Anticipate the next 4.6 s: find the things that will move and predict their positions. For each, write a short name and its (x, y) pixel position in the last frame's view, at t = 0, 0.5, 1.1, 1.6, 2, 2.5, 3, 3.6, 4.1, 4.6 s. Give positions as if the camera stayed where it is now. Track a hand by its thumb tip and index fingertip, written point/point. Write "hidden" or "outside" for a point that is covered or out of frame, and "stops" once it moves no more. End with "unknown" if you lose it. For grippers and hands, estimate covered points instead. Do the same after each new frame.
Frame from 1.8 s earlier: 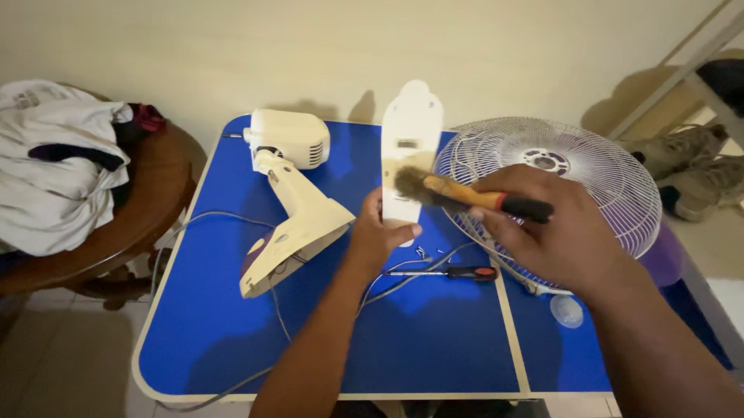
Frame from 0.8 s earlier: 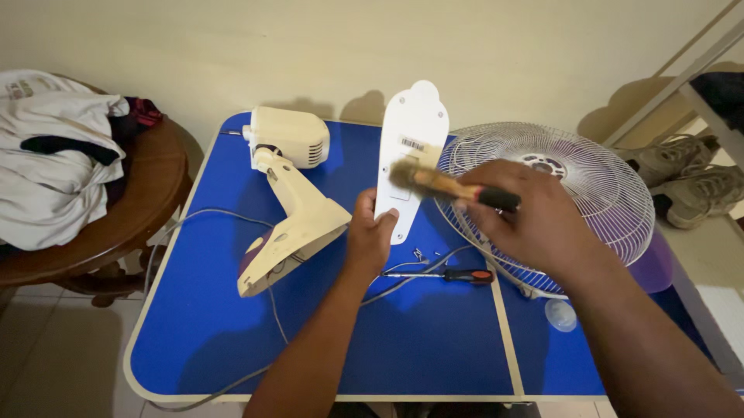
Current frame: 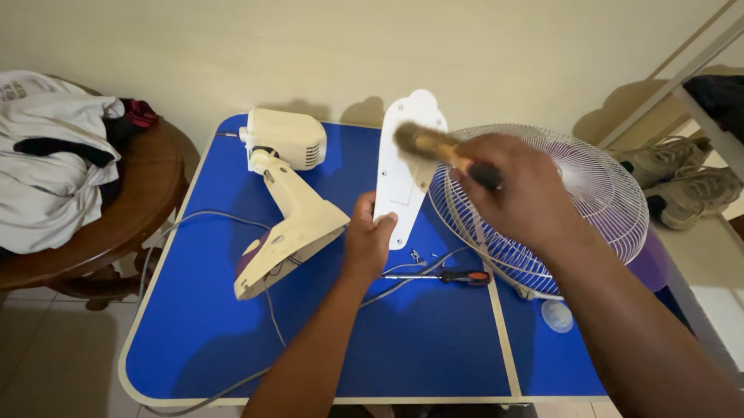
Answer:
white plastic fan base plate: (408, 166) (412, 169) (410, 169) (406, 165) (400, 161) (399, 161) (392, 157) (393, 155) (386, 152) (373, 151)
paintbrush with orange and black handle: (445, 151) (462, 120) (453, 118) (475, 112) (453, 144) (444, 153) (423, 179) (421, 173) (419, 220) (422, 240)
left hand: (393, 216)/(389, 197) (393, 217)/(390, 198) (392, 218)/(390, 199) (384, 213)/(386, 197) (372, 206)/(381, 195) (366, 206)/(377, 194) (370, 204)/(379, 191) (370, 200)/(380, 185) (369, 198)/(378, 182) (364, 196)/(369, 182)
right hand: (457, 175)/(464, 153) (469, 139)/(475, 122) (467, 137)/(474, 114) (483, 128)/(490, 111) (465, 160)/(473, 143) (454, 177)/(460, 158) (436, 202)/(441, 176) (431, 203)/(436, 176) (440, 251)/(432, 217) (443, 272)/(440, 244)

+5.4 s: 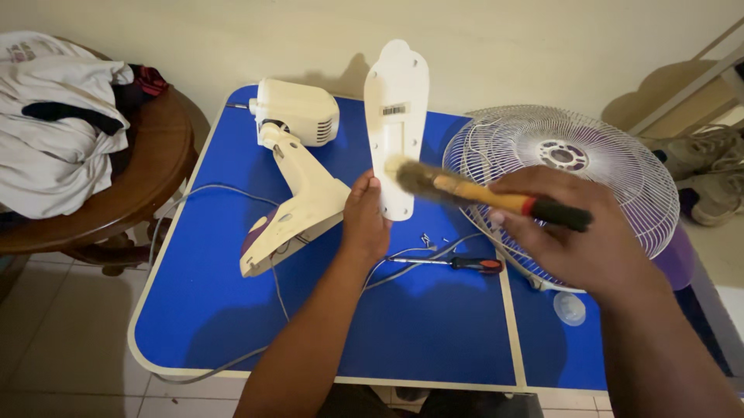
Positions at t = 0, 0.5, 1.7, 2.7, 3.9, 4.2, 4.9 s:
white plastic fan base plate: (395, 128) (405, 144) (399, 135) (370, 124) (384, 139) stops
paintbrush with orange and black handle: (477, 194) (487, 148) (468, 161) (463, 166) (511, 162) (520, 164) (537, 164)
left hand: (374, 180)/(385, 169) (383, 186)/(395, 175) (374, 156)/(380, 149) (376, 163)/(342, 150) (448, 168)/(452, 185) (442, 168)/(452, 176) (445, 167)/(457, 174)
right hand: (491, 220)/(496, 194) (500, 177)/(511, 148) (469, 186)/(479, 172) (466, 188)/(475, 174) (506, 185)/(523, 173) (513, 186)/(530, 174) (532, 187)/(548, 176)

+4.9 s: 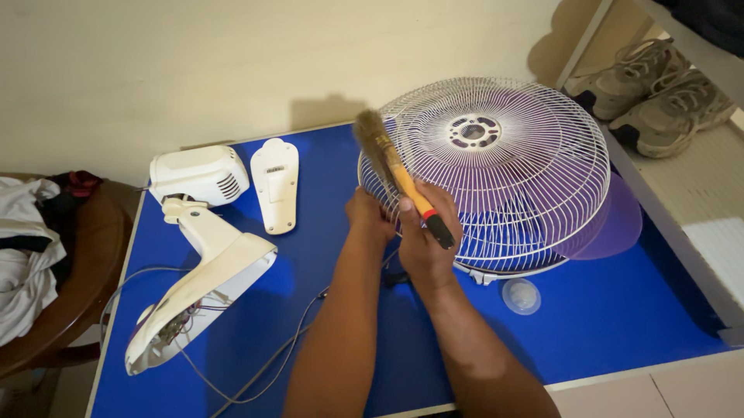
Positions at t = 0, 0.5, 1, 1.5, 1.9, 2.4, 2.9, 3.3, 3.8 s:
paintbrush with orange and black handle: (402, 178) (410, 178) (427, 167) (490, 139) (500, 126) (507, 127) (508, 130) (435, 143) (340, 20)
white wire fan grille with open hub: (481, 159) (473, 159) (453, 154) (391, 137) (337, 108) (266, 115) (164, 152) (185, 177) (211, 177)
left hand: (364, 186)/(375, 190) (357, 189)/(368, 191) (331, 178)/(341, 188) (267, 151)/(278, 173) (194, 124)/(213, 156) (112, 110)/(141, 148) (15, 115)/(60, 149) (60, 96)/(97, 136) (122, 86)/(135, 130)
right hand: (404, 202)/(417, 185) (413, 200)/(425, 182) (441, 185)/(451, 167) (524, 155)/(532, 137) (543, 149)/(549, 128) (553, 145)/(556, 127) (546, 149)/(553, 130) (458, 161)/(471, 132) (384, 54)/outside

